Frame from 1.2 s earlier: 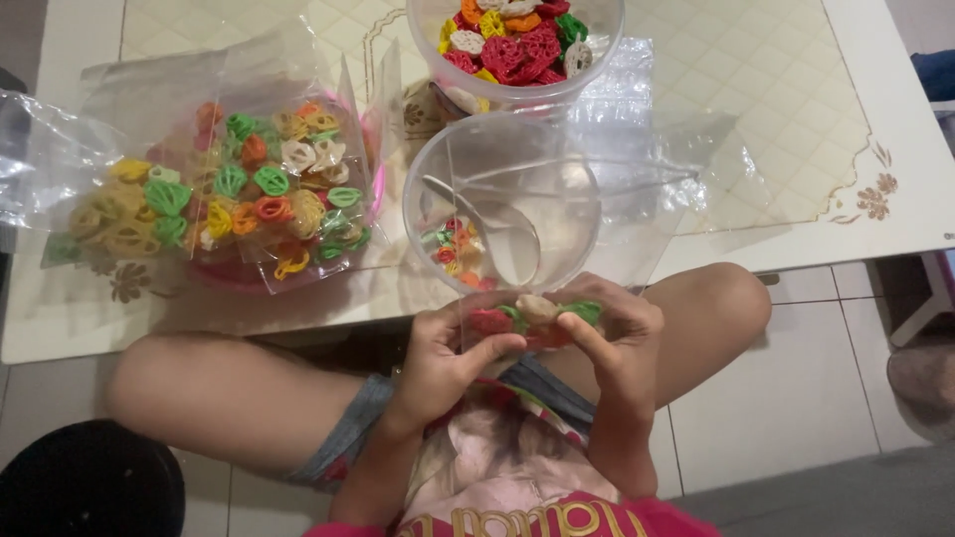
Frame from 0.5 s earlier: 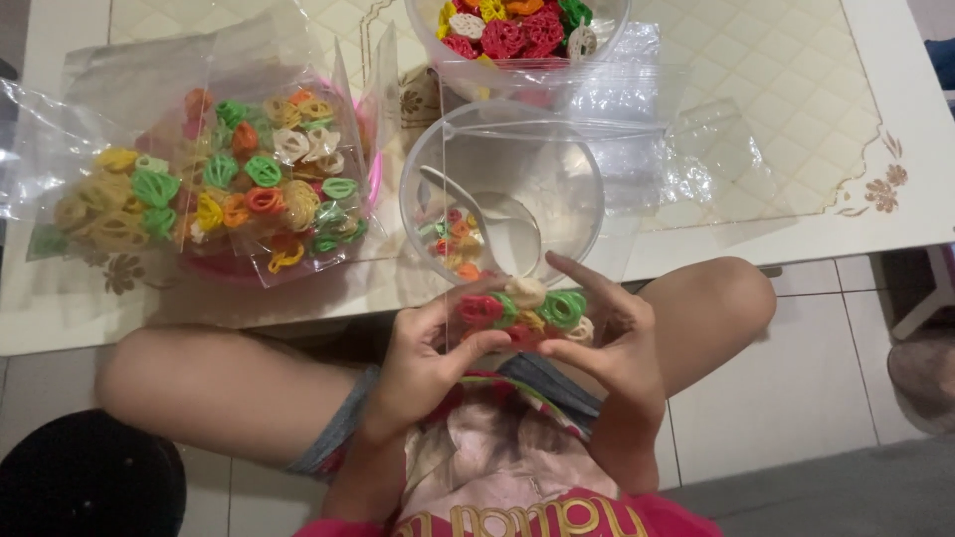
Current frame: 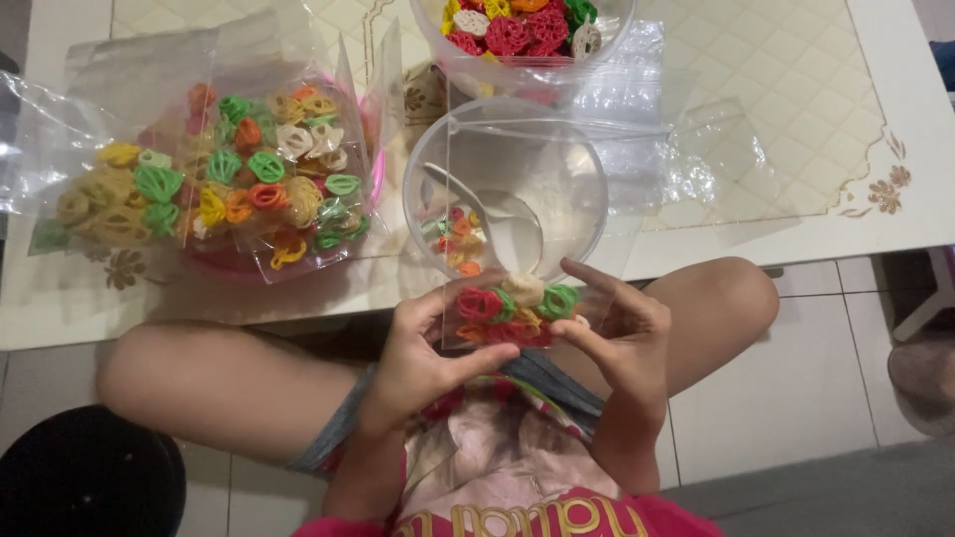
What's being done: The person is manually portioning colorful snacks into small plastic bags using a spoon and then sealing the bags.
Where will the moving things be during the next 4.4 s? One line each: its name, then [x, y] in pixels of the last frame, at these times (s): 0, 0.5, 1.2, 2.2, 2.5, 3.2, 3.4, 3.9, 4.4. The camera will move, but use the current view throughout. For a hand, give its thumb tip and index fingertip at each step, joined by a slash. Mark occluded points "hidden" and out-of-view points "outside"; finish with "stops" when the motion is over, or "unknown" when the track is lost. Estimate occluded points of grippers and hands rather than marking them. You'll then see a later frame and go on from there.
clear zip bag of colorful snacks: [522, 286] [530, 305] [530, 299] [532, 311] [540, 326] [538, 334] [536, 339] [532, 339] [528, 342]
left hand: [524, 357]/[507, 283] [517, 344]/[506, 320] [518, 317]/[503, 323] [511, 323]/[508, 301] [510, 343]/[513, 310] [518, 334]/[514, 314] [511, 328]/[506, 320] [504, 341]/[503, 337] [515, 350]/[515, 339]
right hand: [540, 328]/[567, 262] [521, 352]/[555, 264] [534, 351]/[561, 265] [560, 366]/[569, 254] [593, 300]/[595, 276] [524, 339]/[541, 323] [520, 346]/[537, 323] [533, 348]/[552, 346] [529, 350]/[540, 344]

